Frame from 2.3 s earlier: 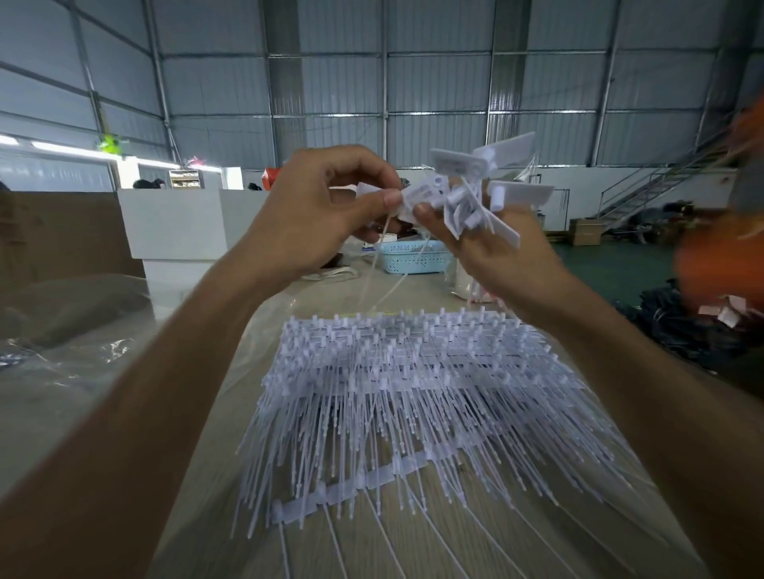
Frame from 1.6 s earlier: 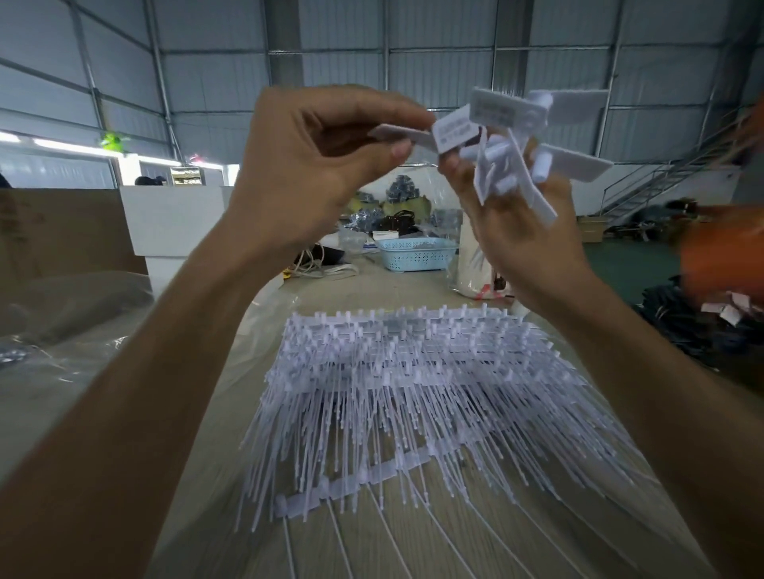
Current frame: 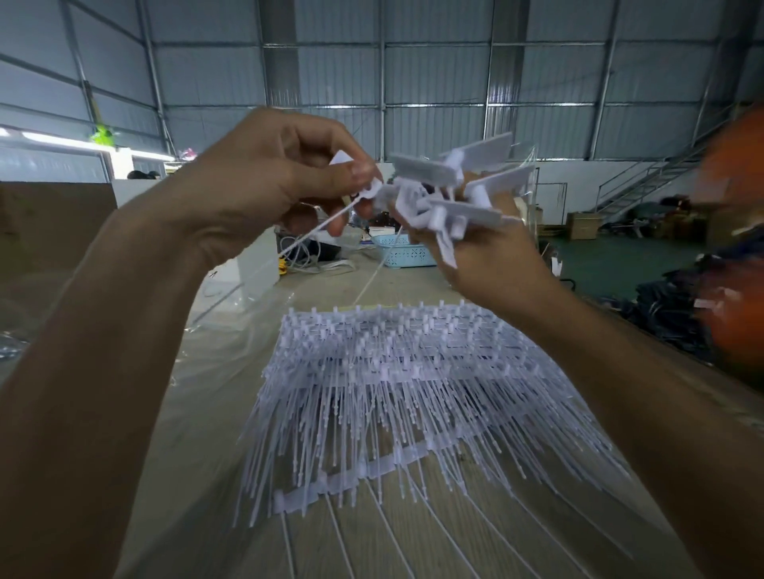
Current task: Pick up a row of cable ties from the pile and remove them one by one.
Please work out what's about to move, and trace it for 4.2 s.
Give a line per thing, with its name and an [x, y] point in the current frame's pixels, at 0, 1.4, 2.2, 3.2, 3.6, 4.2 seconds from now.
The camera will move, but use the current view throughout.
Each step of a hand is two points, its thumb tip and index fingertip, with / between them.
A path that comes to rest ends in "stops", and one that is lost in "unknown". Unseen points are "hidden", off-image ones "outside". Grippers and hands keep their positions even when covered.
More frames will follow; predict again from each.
bunch of white cable ties: [448, 195] [489, 151] [565, 111] [575, 134] [478, 124] outside
clear plastic bag: [30, 334] [30, 334] [30, 334] [30, 334] [30, 334] [12, 369]
left hand: [372, 176]/[375, 183] [414, 156]/[414, 136] [440, 160]/[434, 208] [485, 214]/[475, 251] [428, 195]/[438, 222] outside
right hand: [432, 230]/[417, 239] [428, 179]/[428, 176] [471, 101]/[469, 127] [510, 116]/[481, 146] [397, 151]/[380, 181] [101, 398]/[119, 372]

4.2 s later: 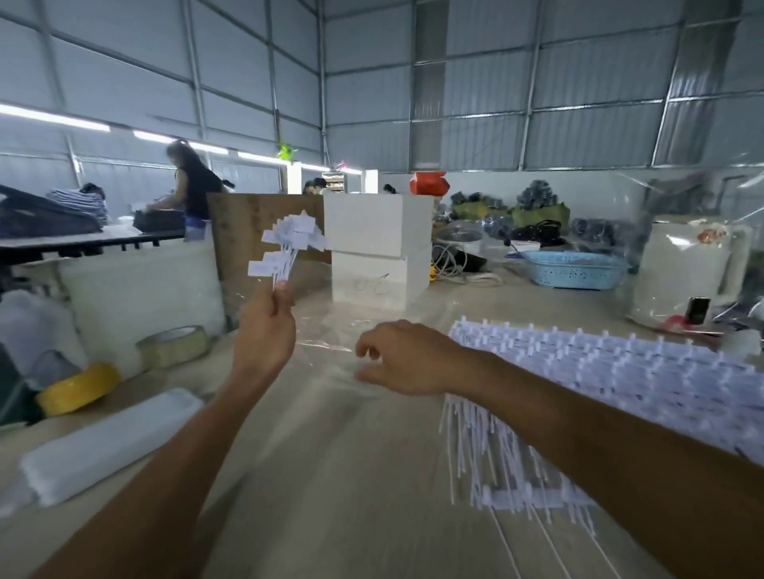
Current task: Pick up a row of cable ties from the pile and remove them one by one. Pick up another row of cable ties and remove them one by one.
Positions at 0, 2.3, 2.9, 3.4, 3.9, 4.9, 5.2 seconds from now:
bunch of white cable ties: [288, 247] hidden [397, 328] stops
clear plastic bag: [328, 340] [354, 325] [325, 320] [329, 330] [332, 352] [467, 358] [467, 358]
left hand: [280, 281]/[289, 299] [354, 324]/[356, 330] [263, 307]/[243, 298] [329, 366]/[320, 353] [385, 354]/[387, 334] [559, 356]/[519, 328] [549, 363]/[528, 352]
right hand: [352, 371]/[357, 352] [441, 313]/[436, 316] [461, 302]/[451, 307] [444, 271]/[423, 265] [458, 313]/[429, 306] [653, 371]/[649, 360] [677, 385]/[685, 387]

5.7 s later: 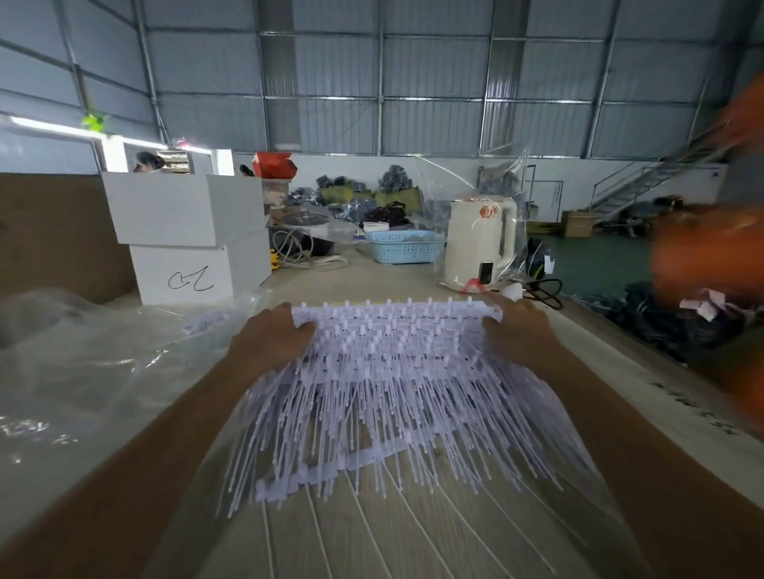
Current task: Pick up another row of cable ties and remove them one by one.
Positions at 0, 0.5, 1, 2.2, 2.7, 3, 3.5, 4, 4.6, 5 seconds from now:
row of white cable ties: [396, 310] [398, 307] [404, 283] [460, 215] [449, 219] [454, 277] [469, 346] [523, 348] [484, 356] [483, 362]
small bunch of loose white cable ties: hidden hidden hidden hidden hidden hidden hidden hidden [348, 275] [365, 283]
left hand: [312, 319]/[294, 317] [291, 309]/[295, 294] [313, 261]/[312, 229] [345, 144]/[323, 130] [203, 112]/[212, 121] [281, 195]/[301, 179] [348, 276]/[362, 258] [369, 263]/[365, 281] [345, 271]/[349, 265] [359, 286]/[374, 271]
right hand: [487, 317]/[488, 314] [515, 307]/[502, 297] [528, 321]/[520, 309] [440, 187]/[442, 115] [455, 232]/[422, 211] [464, 276]/[433, 281] [389, 291]/[378, 298] [366, 291]/[387, 306] [376, 291]/[367, 298] [377, 286]/[372, 297]

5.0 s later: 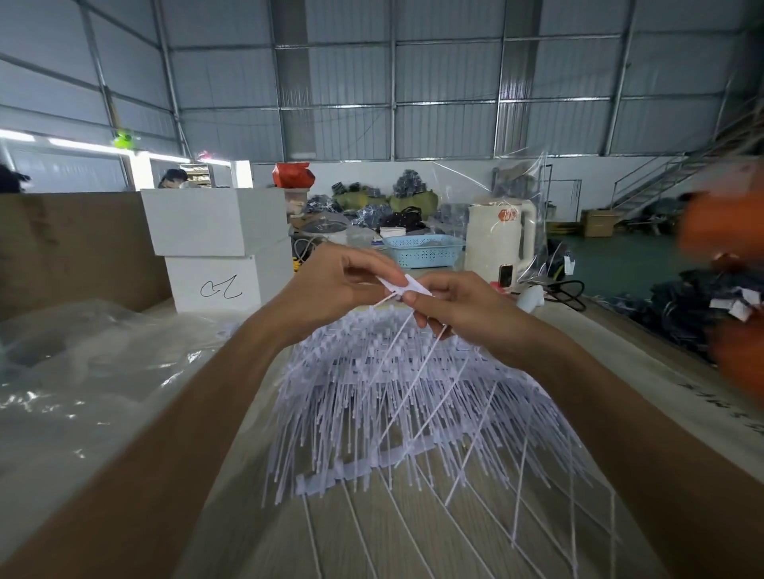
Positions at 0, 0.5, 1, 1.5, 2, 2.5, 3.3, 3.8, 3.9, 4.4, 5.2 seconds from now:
row of white cable ties: [507, 364] [511, 363] [518, 356] [535, 322] [555, 314] [593, 264] [521, 375] [590, 383] [531, 386] [535, 366] [582, 312]
small bunch of loose white cable ties: [392, 290] [404, 290] [395, 306] [401, 248] [404, 211] [396, 144] [346, 254] [342, 261] [336, 253] [362, 250] [368, 236]
left hand: [385, 293]/[400, 278] [412, 274]/[422, 259] [399, 255]/[414, 283] [424, 229]/[410, 284] [430, 221]/[441, 191] [428, 151]/[438, 147] [366, 248]/[375, 264] [365, 265]/[361, 292] [361, 260]/[354, 288] [386, 252]/[373, 291] [394, 205]/[397, 256]
right hand: [404, 293]/[398, 303] [422, 293]/[421, 299] [420, 294]/[426, 285] [434, 271]/[436, 274] [442, 235]/[449, 258] [458, 181]/[464, 187] [398, 286]/[413, 304] [388, 291]/[418, 307] [383, 291]/[415, 309] [405, 277]/[423, 292] [499, 276]/[495, 306]

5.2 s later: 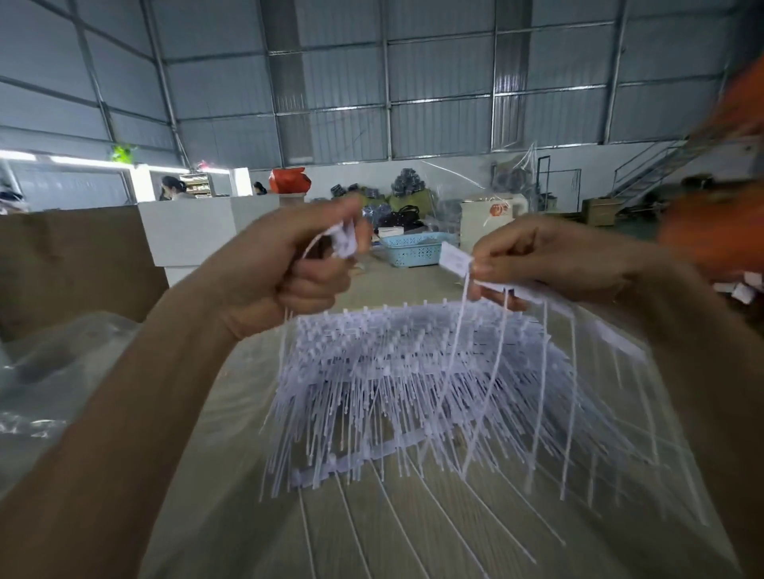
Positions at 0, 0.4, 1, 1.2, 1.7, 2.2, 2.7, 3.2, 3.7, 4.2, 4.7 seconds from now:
row of white cable ties: [549, 301] [510, 310] [488, 336] [494, 333] [490, 332] [495, 318] [506, 307] [519, 285] [536, 304] [499, 289] [504, 304]
small bunch of loose white cable ties: [340, 239] [344, 221] [349, 219] [362, 222] [355, 229] [354, 238] [360, 231] [374, 260] [405, 236] [347, 214] [360, 218]
left hand: [362, 209]/[368, 256] [367, 231]/[392, 247] [394, 225]/[395, 260] [399, 251]/[390, 263] [374, 252]/[368, 284] [393, 265]/[388, 292] [380, 247]/[375, 266] [368, 265]/[365, 306] [375, 271]/[371, 264] [375, 211]/[385, 248] [397, 218]/[394, 251]
right hand: [471, 271]/[469, 300] [433, 260]/[435, 290] [411, 283]/[410, 301] [401, 288]/[387, 287] [391, 285]/[400, 294] [390, 283]/[399, 291] [399, 269]/[396, 259] [409, 280]/[418, 274] [425, 277]/[444, 283] [426, 270]/[408, 252] [405, 262]/[412, 269]

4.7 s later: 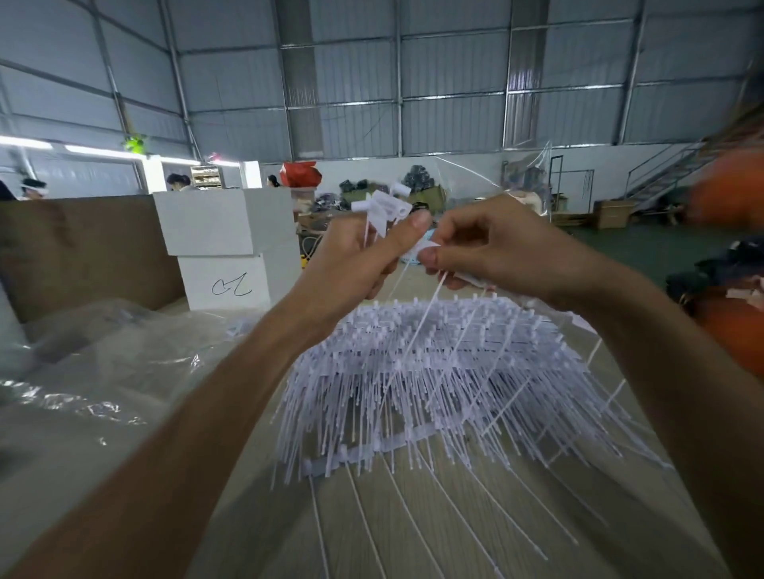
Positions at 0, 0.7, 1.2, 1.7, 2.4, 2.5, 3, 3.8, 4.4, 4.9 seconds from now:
row of white cable ties: [525, 301] [467, 259] [556, 235] [493, 297] [523, 290] [525, 291] [517, 297] [579, 221] [555, 224] [472, 218]
small bunch of loose white cable ties: [382, 210] [372, 211] [374, 221] [394, 220] [379, 220] [375, 213] [374, 185] [365, 200] [368, 199] [357, 204]
left hand: [420, 211]/[414, 245] [392, 209]/[383, 255] [406, 225]/[376, 263] [444, 235]/[421, 307] [413, 255]/[415, 266] [405, 246]/[415, 258] [416, 222]/[405, 249] [413, 214]/[379, 251] [414, 231]/[405, 260] [396, 218]/[382, 263]
right hand: [425, 256]/[431, 263] [396, 253]/[419, 274] [391, 259]/[410, 257] [448, 278]/[450, 312] [434, 244]/[431, 266] [438, 261]/[421, 259] [431, 271]/[416, 244] [416, 228]/[445, 243] [417, 226]/[438, 222] [441, 213]/[445, 190]

